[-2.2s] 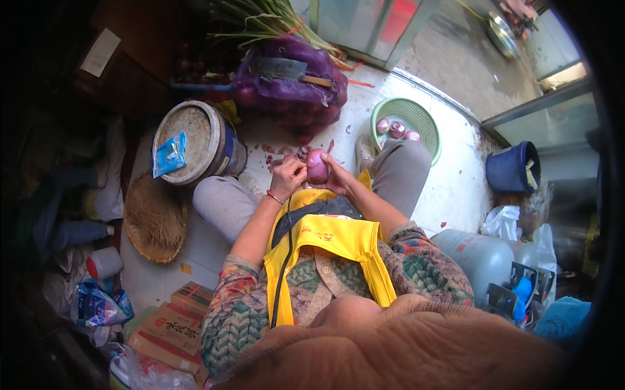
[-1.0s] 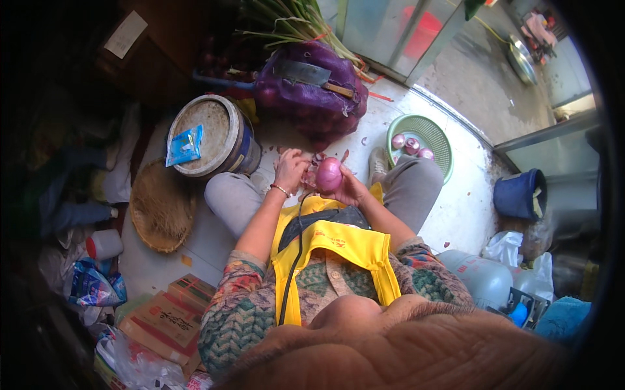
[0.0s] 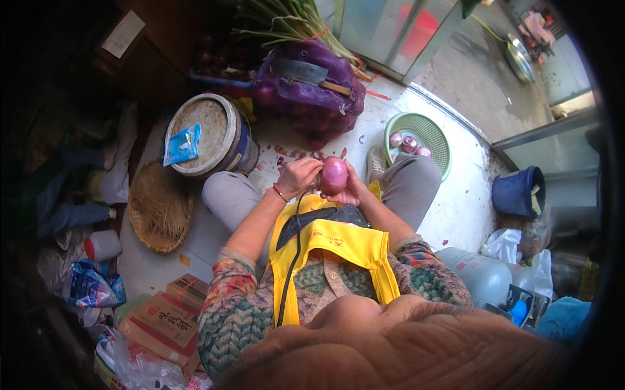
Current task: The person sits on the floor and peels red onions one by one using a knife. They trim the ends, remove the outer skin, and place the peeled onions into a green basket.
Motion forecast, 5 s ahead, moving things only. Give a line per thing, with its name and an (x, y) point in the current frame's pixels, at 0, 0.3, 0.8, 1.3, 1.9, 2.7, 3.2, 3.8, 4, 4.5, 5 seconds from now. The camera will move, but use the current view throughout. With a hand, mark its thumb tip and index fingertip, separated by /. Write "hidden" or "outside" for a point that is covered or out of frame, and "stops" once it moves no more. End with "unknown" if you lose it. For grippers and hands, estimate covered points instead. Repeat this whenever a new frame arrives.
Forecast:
pale purple onion: (334, 175) (333, 175) (328, 180) (323, 170) (315, 161) (317, 164) (329, 171) stops
left hand: (319, 169)/(320, 164) (318, 170)/(319, 166) (304, 157)/(303, 155) (315, 164)/(316, 155) (302, 170)/(305, 149) (299, 159)/(311, 159) (316, 171)/(313, 166) (311, 170)/(308, 169) (305, 164)/(302, 166) (302, 160)/(301, 154) (315, 169)/(313, 169)
right hand: (348, 157)/(318, 174) (346, 158)/(317, 175) (341, 163)/(315, 176) (317, 184)/(334, 142) (321, 168)/(319, 151) (321, 174)/(321, 155) (322, 182)/(333, 163) (320, 180)/(331, 161) (326, 182)/(335, 160) (331, 177)/(331, 159) (322, 184)/(333, 161)

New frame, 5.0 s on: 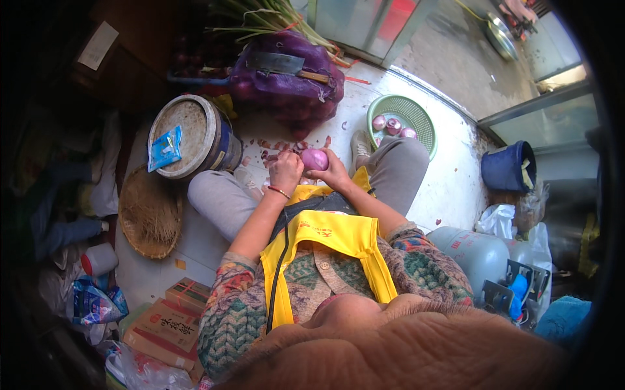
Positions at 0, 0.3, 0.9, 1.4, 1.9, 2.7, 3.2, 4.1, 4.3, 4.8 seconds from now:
pale purple onion: (313, 160) (311, 161) (335, 140) (347, 125) (395, 135) stops
dark red onion: hidden hidden hidden hidden hidden hidden hidden (279, 153) (284, 169) (291, 174)
cleaver with wooden handle: (286, 66) (286, 66) (286, 66) (286, 66) (286, 66) (286, 66) (284, 66) (307, 118) (286, 154) (290, 155)
left hand: (299, 159)/(296, 159) (286, 155)/(284, 155) (283, 166)/(279, 156) (291, 174)/(287, 170) (279, 144)/(275, 145) (177, 47)/(166, 54) (202, 48)/(182, 45) (289, 156)/(280, 143) (294, 168)/(287, 156) (301, 176)/(299, 161)
right hand: (307, 173)/(316, 150) (309, 173)/(317, 147) (351, 136)/(324, 138) (361, 119)/(358, 123) (352, 110)/(353, 111) (317, 98)/(319, 90) (314, 89)/(318, 80) (322, 146)/(321, 130) (326, 168)/(314, 156) (323, 172)/(318, 164)

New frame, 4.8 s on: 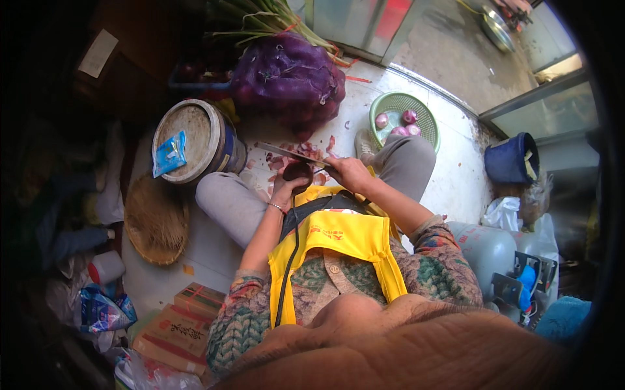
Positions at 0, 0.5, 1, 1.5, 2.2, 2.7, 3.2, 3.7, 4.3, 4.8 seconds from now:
dark red onion: (298, 175) (300, 175) (301, 175) (301, 173) (299, 172) (294, 168) (283, 162) (280, 160) (301, 152) (303, 163)
cleaver with wooden handle: (296, 156) (295, 161) (296, 156) (295, 157) (293, 158) (285, 158) (303, 140) (302, 142) (304, 130) (299, 135)
left hand: (308, 176)/(305, 162) (308, 173)/(307, 168) (310, 178)/(307, 163) (308, 179)/(304, 163) (305, 175)/(306, 171) (305, 169)/(301, 160) (284, 162)/(283, 152) (284, 161)/(283, 151) (301, 165)/(286, 152) (299, 166)/(300, 155)
right hand: (329, 171)/(324, 163) (332, 173)/(326, 165) (329, 168)/(327, 161) (326, 171)/(324, 164) (325, 171)/(323, 166) (317, 163)/(317, 159) (326, 163)/(325, 157) (326, 165)/(321, 152) (315, 158)/(317, 152) (319, 158)/(316, 148)

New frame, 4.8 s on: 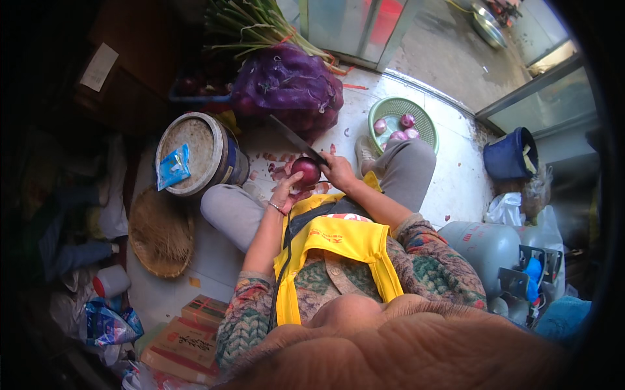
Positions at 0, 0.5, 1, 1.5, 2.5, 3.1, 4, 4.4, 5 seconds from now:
dark red onion: (306, 172) (304, 180) (298, 181) (300, 179) (299, 179) (294, 172) (300, 161) (304, 166) (321, 158)
cleaver with wooden handle: (301, 143) (292, 159) (296, 173) (294, 168) (289, 166) (299, 114) (291, 80) stops
left hand: (303, 174)/(303, 163) (313, 181)/(309, 171) (310, 181)/(305, 176) (311, 186)/(306, 176) (307, 185)/(302, 167) (302, 182)/(290, 160) (300, 158)/(290, 152) (289, 153)/(287, 153) (302, 151)/(297, 146)
right hand: (321, 165)/(317, 156) (321, 171)/(315, 161) (336, 182)/(333, 179) (330, 181)/(328, 178) (323, 178)/(315, 169) (327, 132)/(321, 122) (304, 165)/(305, 151) (301, 174)/(303, 151) (327, 162)/(319, 145)

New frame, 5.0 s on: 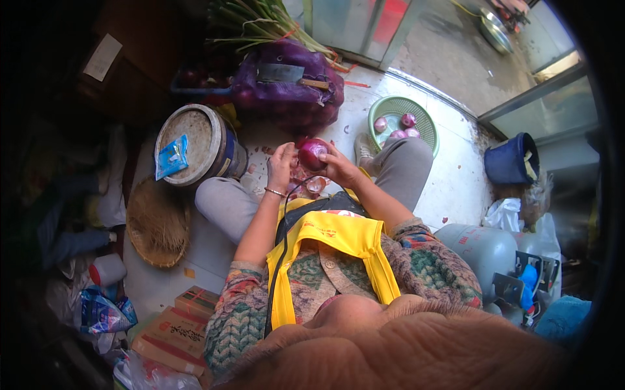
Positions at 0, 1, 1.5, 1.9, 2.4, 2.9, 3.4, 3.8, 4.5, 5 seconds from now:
left hand: (294, 146)/(290, 140) (311, 166)/(300, 140) (291, 146)/(288, 142) (299, 156)/(298, 147) (299, 159)/(297, 154) (300, 162)/(299, 162) (293, 159)/(291, 159) (289, 162)/(291, 160) (311, 160)/(305, 157) (305, 158)/(306, 160)
right hand: (318, 157)/(311, 139) (330, 139)/(307, 145) (324, 158)/(307, 154) (331, 146)/(310, 150) (327, 144)/(309, 148) (321, 151)/(313, 145) (325, 150)/(312, 143) (335, 141)/(315, 142) (330, 140)/(315, 140) (322, 145)/(327, 138)

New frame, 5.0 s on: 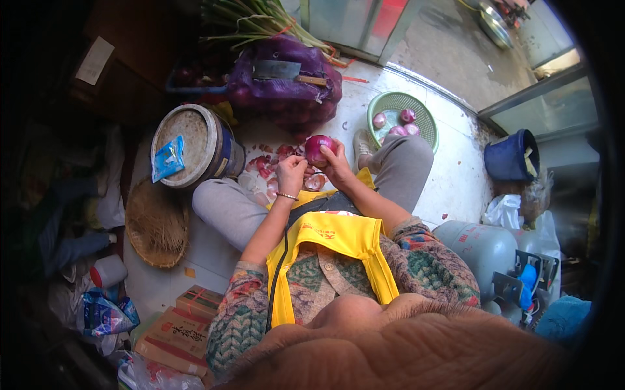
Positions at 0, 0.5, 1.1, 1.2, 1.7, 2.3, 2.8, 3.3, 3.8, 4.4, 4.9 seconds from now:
dark red onion: (319, 150) (319, 151) (319, 148) (319, 147) (316, 148) (322, 151) (317, 153) (318, 150) (316, 147) (317, 151) (313, 161)
left hand: (306, 158)/(308, 160) (308, 161)/(308, 160) (289, 158)/(293, 153) (287, 158)/(292, 153) (284, 151)/(292, 146) (285, 149)/(281, 141) (301, 153)/(297, 153) (311, 162)/(308, 160) (308, 162)/(309, 163) (311, 171)/(312, 171) (280, 173)/(285, 174)
right hand: (323, 145)/(328, 137) (329, 145)/(318, 141) (330, 141)/(312, 139) (331, 140)/(313, 138) (331, 137)/(306, 140) (338, 136)/(309, 144) (332, 139)/(308, 147) (329, 142)/(313, 144) (331, 140)/(313, 142) (326, 143)/(309, 148) (324, 144)/(302, 156)

